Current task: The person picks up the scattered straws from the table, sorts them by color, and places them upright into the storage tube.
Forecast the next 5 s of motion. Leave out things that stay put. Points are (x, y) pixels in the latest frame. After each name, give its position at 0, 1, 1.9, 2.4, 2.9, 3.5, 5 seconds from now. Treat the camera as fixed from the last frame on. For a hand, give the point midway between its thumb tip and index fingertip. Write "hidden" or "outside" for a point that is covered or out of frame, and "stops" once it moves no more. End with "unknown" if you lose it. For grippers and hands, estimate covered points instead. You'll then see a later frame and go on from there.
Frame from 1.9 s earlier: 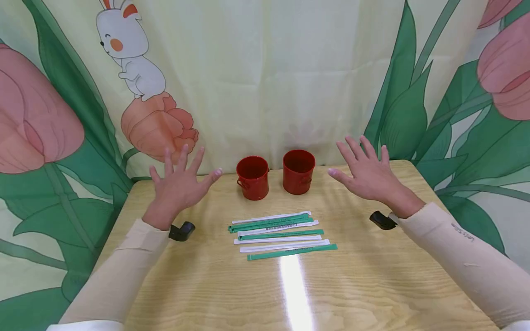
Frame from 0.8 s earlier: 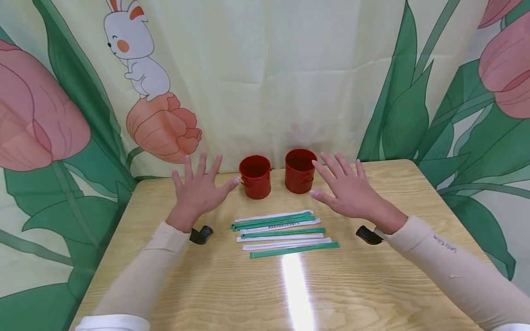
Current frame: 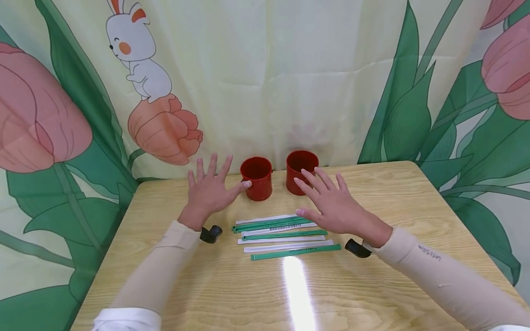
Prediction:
left hand: (241, 169) (252, 167) (250, 163) (253, 163) stops

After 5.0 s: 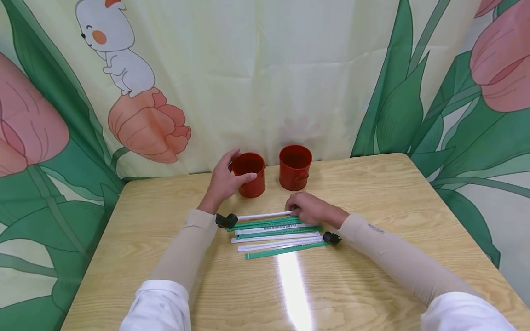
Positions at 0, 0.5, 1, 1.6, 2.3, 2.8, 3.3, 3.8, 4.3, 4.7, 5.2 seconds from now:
white wrapped straw: (269, 214) (277, 203) (276, 169) (269, 153) (256, 133) (247, 126) (241, 134) (240, 150) stops
right hand: (292, 215) (298, 210) (290, 196) (276, 179) (260, 162) (250, 152) (246, 158) (246, 158) (256, 167) (272, 188) (298, 221)

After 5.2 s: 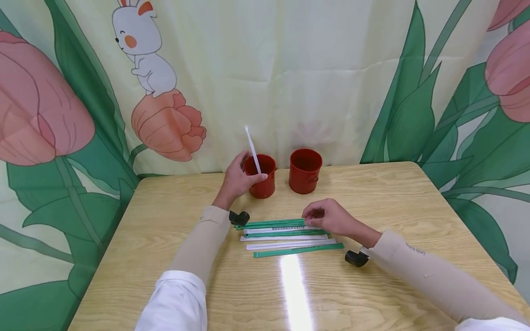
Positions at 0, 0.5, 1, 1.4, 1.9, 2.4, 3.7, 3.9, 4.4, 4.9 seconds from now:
white wrapped straw with black print: (285, 229) (285, 229) (285, 229) (285, 226) (286, 193) (277, 153) (259, 141) (256, 155) stops
right hand: (307, 222) (309, 226) (308, 230) (309, 226) (304, 208) (288, 176) (267, 151) (270, 155) (291, 193) (309, 226)

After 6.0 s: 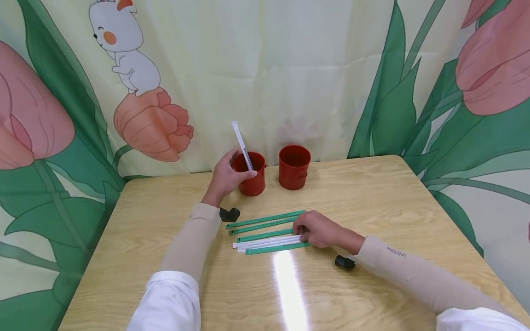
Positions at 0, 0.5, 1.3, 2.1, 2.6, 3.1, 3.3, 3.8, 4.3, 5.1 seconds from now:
white wrapped straw: (276, 240) (272, 209) (267, 139) (253, 120) (250, 128) (248, 141) (246, 152) stops
right hand: (302, 239) (300, 220) (273, 171) (257, 147) (255, 152) (255, 154) (257, 156) (261, 161) (277, 187) (301, 233)

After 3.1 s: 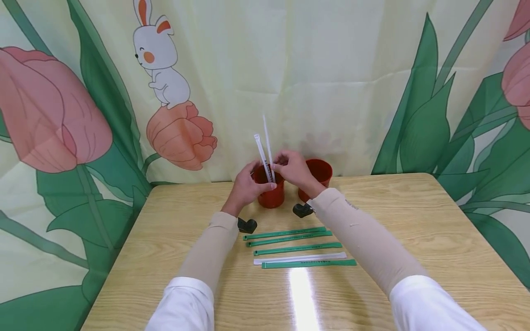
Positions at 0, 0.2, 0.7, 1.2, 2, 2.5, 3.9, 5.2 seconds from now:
white wrapped straw: (269, 152) (267, 163) stops
white wrapped straw: (300, 258) (300, 258) (300, 258) (300, 258) (300, 258) (301, 257) (294, 207) (271, 137)
right hand: (275, 165) (277, 167) (281, 172) (297, 199) (320, 247) (324, 257) (311, 231) (274, 162)

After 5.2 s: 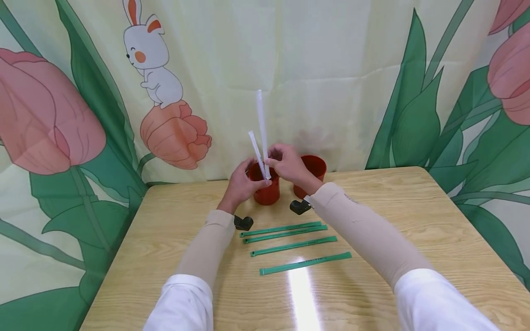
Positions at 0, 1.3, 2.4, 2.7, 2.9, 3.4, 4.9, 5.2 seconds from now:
white wrapped straw: (264, 135) (256, 162) stops
green wrapped straw: (294, 246) (294, 246) (294, 246) (294, 246) (299, 242) (299, 250) (329, 158) (330, 141)
left hand: (268, 170) (263, 162) (309, 164) (310, 163) stops
right hand: (268, 160) (299, 196) (315, 233) (315, 241) (315, 243) (322, 247) (330, 186) (327, 171)

